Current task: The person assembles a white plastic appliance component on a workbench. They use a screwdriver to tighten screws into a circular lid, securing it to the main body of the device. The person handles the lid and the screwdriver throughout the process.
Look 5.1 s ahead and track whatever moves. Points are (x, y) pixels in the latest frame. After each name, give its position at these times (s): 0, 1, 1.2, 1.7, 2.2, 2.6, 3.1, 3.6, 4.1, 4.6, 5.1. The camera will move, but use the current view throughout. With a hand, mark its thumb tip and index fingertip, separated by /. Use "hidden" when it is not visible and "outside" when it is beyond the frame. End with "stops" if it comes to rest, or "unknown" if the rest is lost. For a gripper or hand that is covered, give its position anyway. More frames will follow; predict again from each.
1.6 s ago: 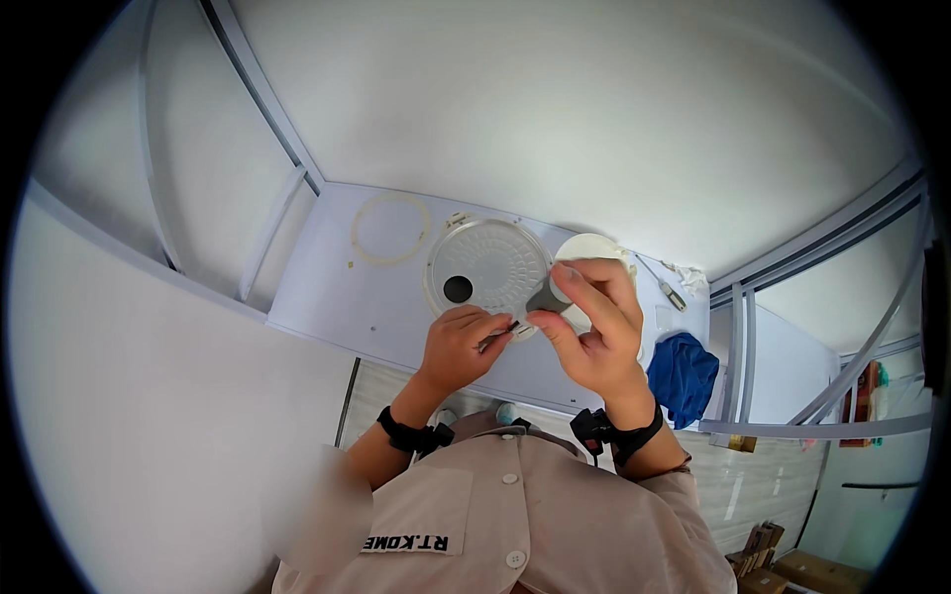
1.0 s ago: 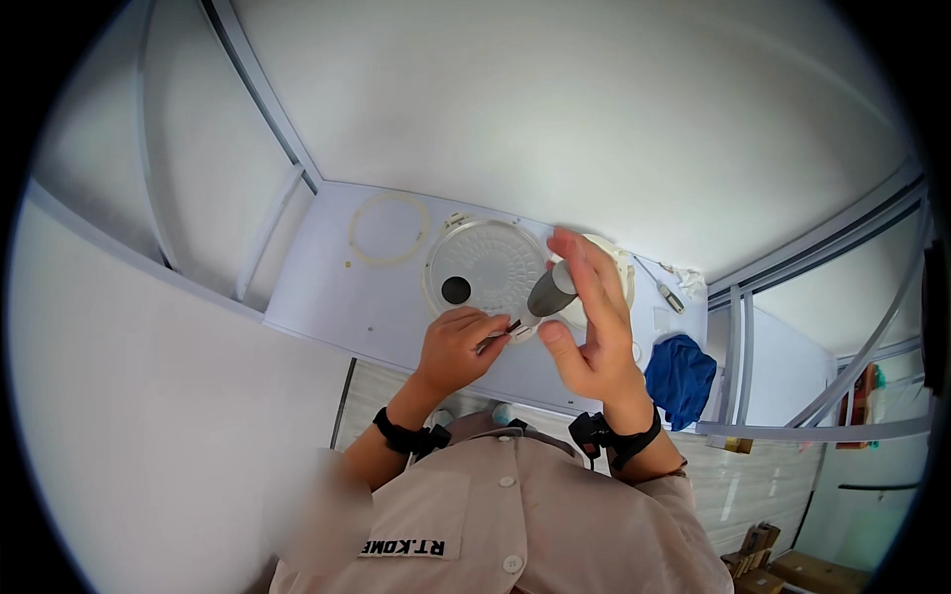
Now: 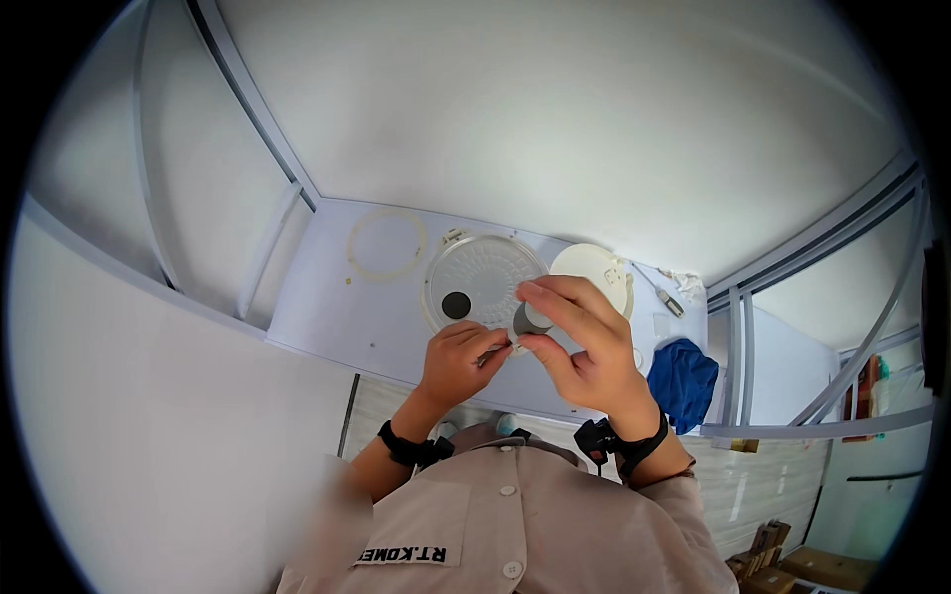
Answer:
large gray-handled screwdriver: (525, 322) (535, 322) (526, 322) (532, 326) (538, 324) (531, 322) (527, 323) (572, 303) (543, 343) (527, 356) (540, 337)
left hand: (506, 348)/(505, 338) (505, 347)/(504, 337) (503, 349)/(502, 338) (503, 349)/(502, 339) (503, 348)/(502, 338) (503, 346)/(502, 338) (507, 345)/(507, 338) (505, 346)/(503, 340) (503, 347)/(503, 343) (460, 349)/(469, 343) (476, 354)/(478, 340)
right hand: (517, 344)/(521, 288) (524, 337)/(530, 287) (512, 339)/(524, 281) (510, 351)/(549, 293) (524, 336)/(528, 273) (519, 337)/(524, 284) (513, 331)/(521, 287) (570, 312)/(618, 230) (537, 350)/(533, 324) (506, 366)/(512, 341) (519, 348)/(521, 318)

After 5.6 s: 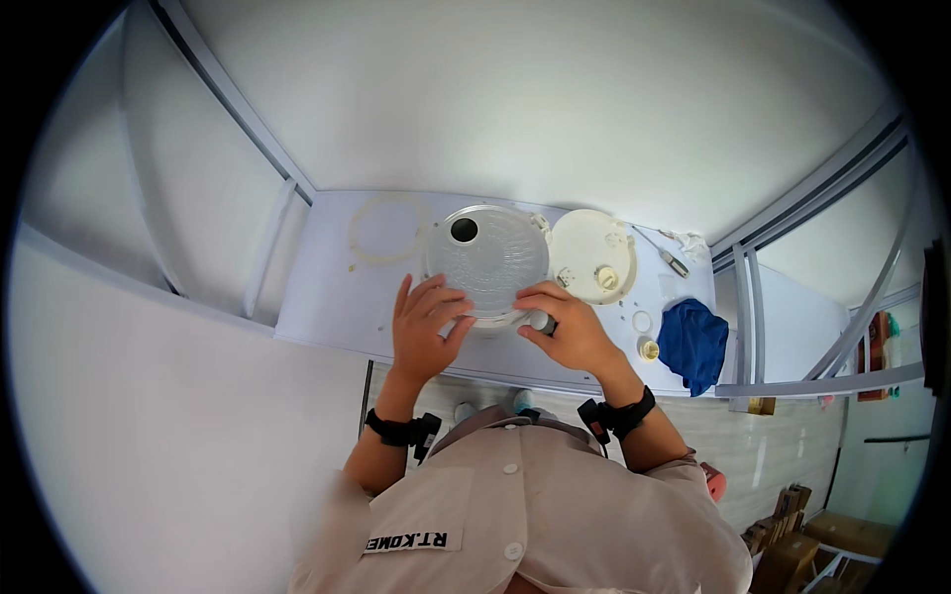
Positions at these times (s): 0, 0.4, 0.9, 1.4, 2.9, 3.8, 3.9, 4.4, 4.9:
large gray-handled screwdriver: (539, 322) (543, 329) (661, 340) (710, 311) (702, 291) (669, 293) (656, 301) (628, 332) (612, 323)
small screw: hidden hidden hidden hidden hidden (566, 284) (553, 291) (538, 314) (515, 335)
left hand: (469, 319)/(468, 308) (464, 319)/(462, 306) (548, 339)/(555, 332) (581, 290)/(578, 282) (588, 270)/(584, 269) (550, 286)/(556, 281) (537, 291)/(545, 284) (524, 317)/(532, 310) (510, 339)/(519, 325)
right hand: (523, 331)/(519, 307) (521, 333)/(519, 306) (673, 325)/(674, 305) (714, 298)/(709, 283) (708, 279)/(697, 266) (737, 293)/(715, 271) (725, 303)/(705, 280) (696, 339)/(686, 300) (649, 328)/(702, 274)

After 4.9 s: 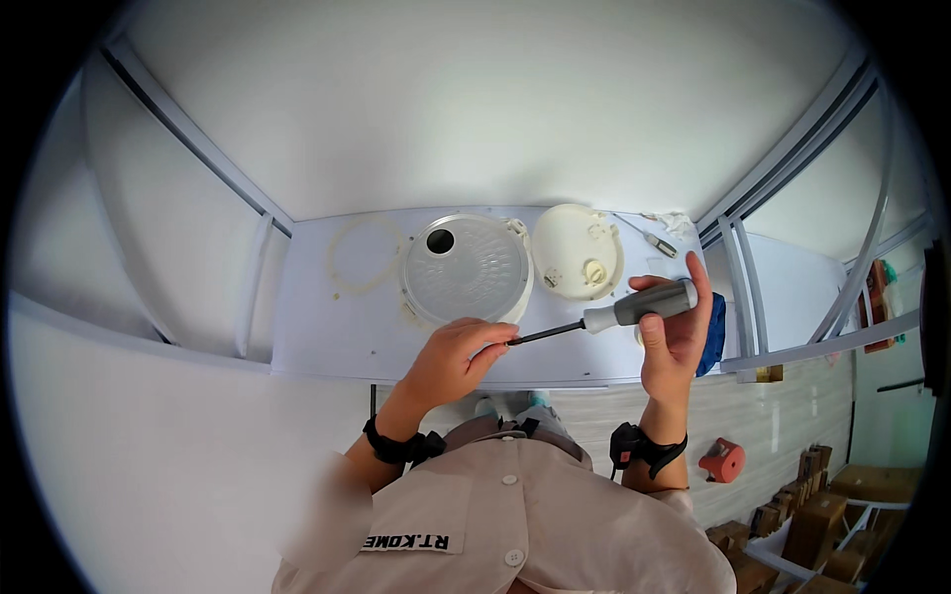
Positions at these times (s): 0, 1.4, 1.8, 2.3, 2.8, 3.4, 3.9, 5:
large gray-handled screwdriver: (603, 318) (503, 296) (502, 293) (498, 295) (493, 293) (484, 292) (484, 294) (484, 286)
left hand: (503, 347)/(510, 332) (488, 326)/(483, 301) (482, 327)/(477, 308) (485, 327)/(479, 314) stops
right hand: (642, 318)/(690, 254) (500, 302)/(508, 235) (499, 301)/(488, 254) (491, 298)/(483, 241) (487, 295)/(482, 246) (476, 301)/(465, 245) (477, 315)/(473, 250) (481, 305)/(470, 241)

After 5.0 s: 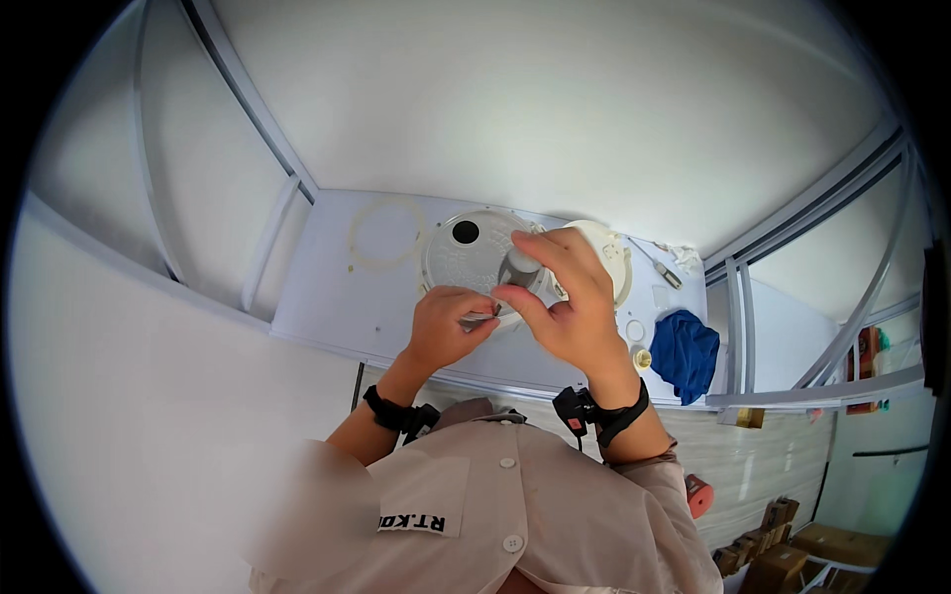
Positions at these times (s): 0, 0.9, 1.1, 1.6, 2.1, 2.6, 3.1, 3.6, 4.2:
large gray-handled screwdriver: (513, 276) (522, 276) (521, 278) (506, 285) (513, 287) (506, 283) (503, 286) (549, 302) (541, 340)
white appliance with round metal lid: (481, 264) (481, 264) (481, 264) (481, 264) (481, 264) (481, 264) (481, 264) (484, 267) (501, 284)
left hand: (493, 319)/(489, 309) (495, 320)/(490, 308) (494, 319)/(490, 307) (494, 319)/(489, 310) (495, 319)/(490, 309) (497, 320)/(490, 311) (495, 319)/(490, 310) (497, 320)/(491, 314) (489, 343)/(479, 331)
right hand: (504, 294)/(509, 232) (513, 287)/(526, 225) (510, 289)/(528, 225) (501, 303)/(503, 247) (487, 285)/(523, 244) (499, 302)/(511, 241) (497, 295)/(510, 243) (546, 306)/(536, 264) (520, 341)/(529, 324)

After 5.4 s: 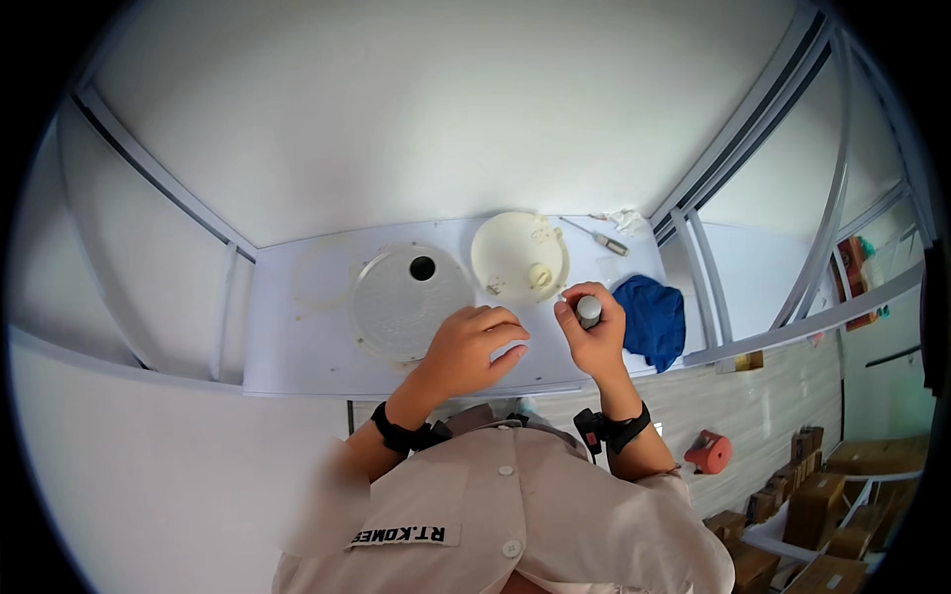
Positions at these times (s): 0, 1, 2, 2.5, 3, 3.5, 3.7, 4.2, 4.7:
large gray-handled screwdriver: (587, 313) (643, 288) (645, 263) (622, 282) (549, 309) (515, 326) (501, 323) (428, 343) (418, 340)
small screw: hidden hidden (573, 278) (534, 311) (452, 339) (426, 353) (417, 349) hidden hidden
left hand: (519, 350)/(521, 341) (518, 293)/(514, 292) (575, 284)/(572, 280) (531, 320)/(532, 310) (450, 343)/(451, 334) (422, 361)/(421, 351) (416, 357)/(412, 347) (430, 366)/(426, 345) (430, 364)/(424, 347)
right hand: (556, 305)/(564, 298) (618, 288)/(623, 279) (687, 237)/(675, 227) (680, 252)/(666, 240) (620, 280)/(606, 259) (582, 294)/(574, 273) (554, 300)/(579, 257) (462, 349)/(478, 286) (438, 351)/(451, 291)

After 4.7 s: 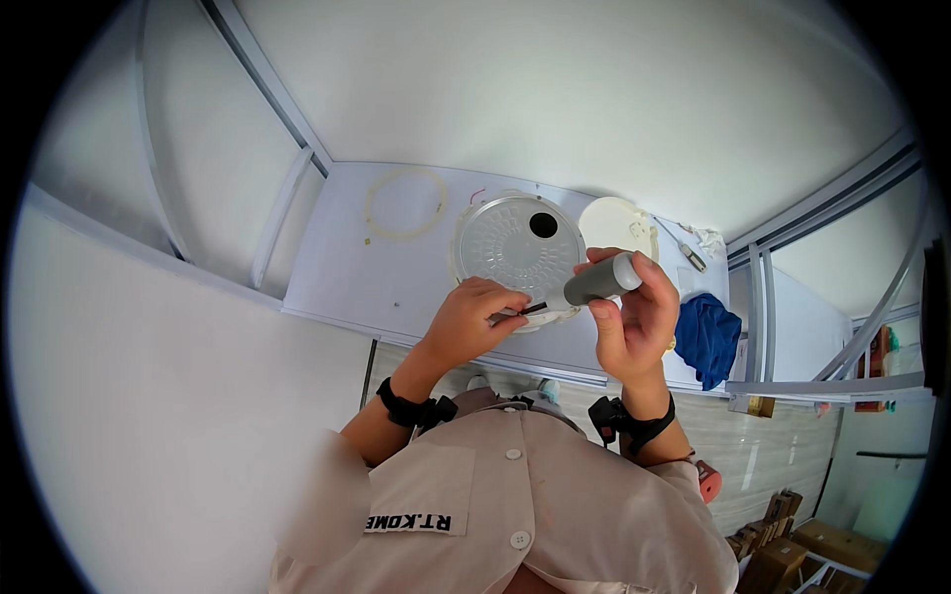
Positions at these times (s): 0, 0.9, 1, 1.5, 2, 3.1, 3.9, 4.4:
large gray-handled screwdriver: (569, 294) (534, 277) (531, 271) (528, 272) (541, 280) stops
left hand: (523, 322)/(525, 304) (518, 319)/(518, 308) (517, 318)/(516, 309) (516, 320)/(507, 308) stops
right hand: (582, 311)/(624, 255) (515, 287)/(534, 224) (510, 293)/(518, 233) (512, 300)/(511, 247) (522, 310)/(542, 225) (526, 292)/(544, 219) (523, 303)/(525, 242) (529, 307)/(526, 250)

